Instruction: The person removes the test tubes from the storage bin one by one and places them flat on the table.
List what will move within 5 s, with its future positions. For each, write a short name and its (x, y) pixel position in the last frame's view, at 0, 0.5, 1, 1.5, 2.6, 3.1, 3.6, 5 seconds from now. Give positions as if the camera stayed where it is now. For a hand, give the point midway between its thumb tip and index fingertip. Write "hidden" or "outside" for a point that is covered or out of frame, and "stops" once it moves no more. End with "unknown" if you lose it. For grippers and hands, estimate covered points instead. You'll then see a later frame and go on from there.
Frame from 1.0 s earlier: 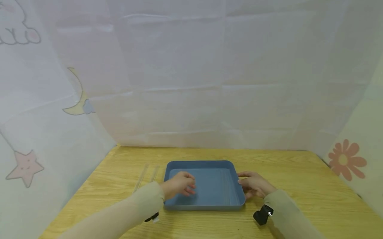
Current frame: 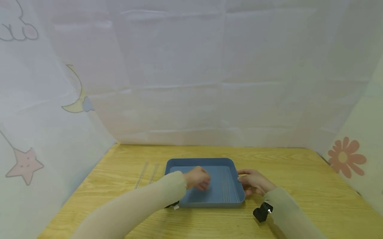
clear glass test tube: (225, 185) (225, 185) (225, 185) (225, 185) (218, 182) (213, 180) (203, 182) (176, 184)
left hand: (215, 181) (221, 181) (223, 181) (226, 184) (226, 183) (220, 179) (211, 182) (182, 180)

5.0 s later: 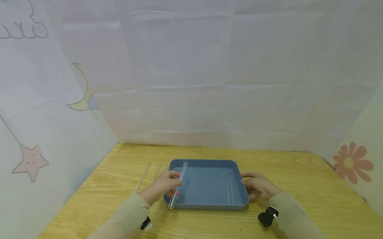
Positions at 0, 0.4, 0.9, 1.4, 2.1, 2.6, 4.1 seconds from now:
clear glass test tube: (178, 185) (172, 184) (167, 185) (157, 186) (144, 187) (138, 186) (130, 178)
left hand: (185, 181) (179, 180) (172, 180) (163, 183) (150, 183) (144, 180) (137, 173)

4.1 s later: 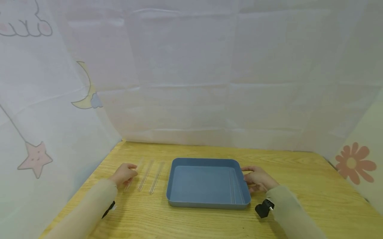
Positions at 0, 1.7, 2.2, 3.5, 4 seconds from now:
left hand: (140, 171) (135, 172) (141, 171) (183, 173) unknown

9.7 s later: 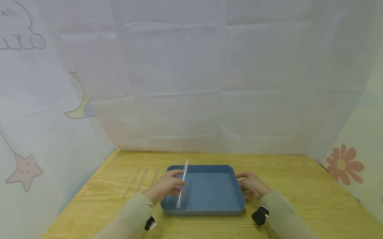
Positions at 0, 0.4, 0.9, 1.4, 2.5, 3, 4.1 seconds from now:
clear glass test tube: (183, 184) (170, 184) (158, 184) (147, 183) (132, 180) (127, 181) (120, 179)
left hand: (188, 178) (175, 179) (164, 180) (153, 178) (137, 176) (132, 176) (124, 174)

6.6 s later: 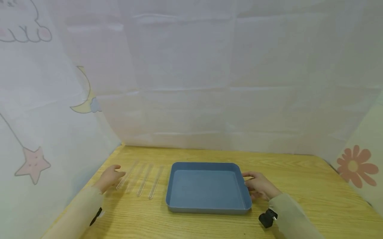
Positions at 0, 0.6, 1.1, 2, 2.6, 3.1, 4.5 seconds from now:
left hand: (125, 170) (127, 172) (133, 177) (153, 180) (167, 182) (183, 182) (218, 175)

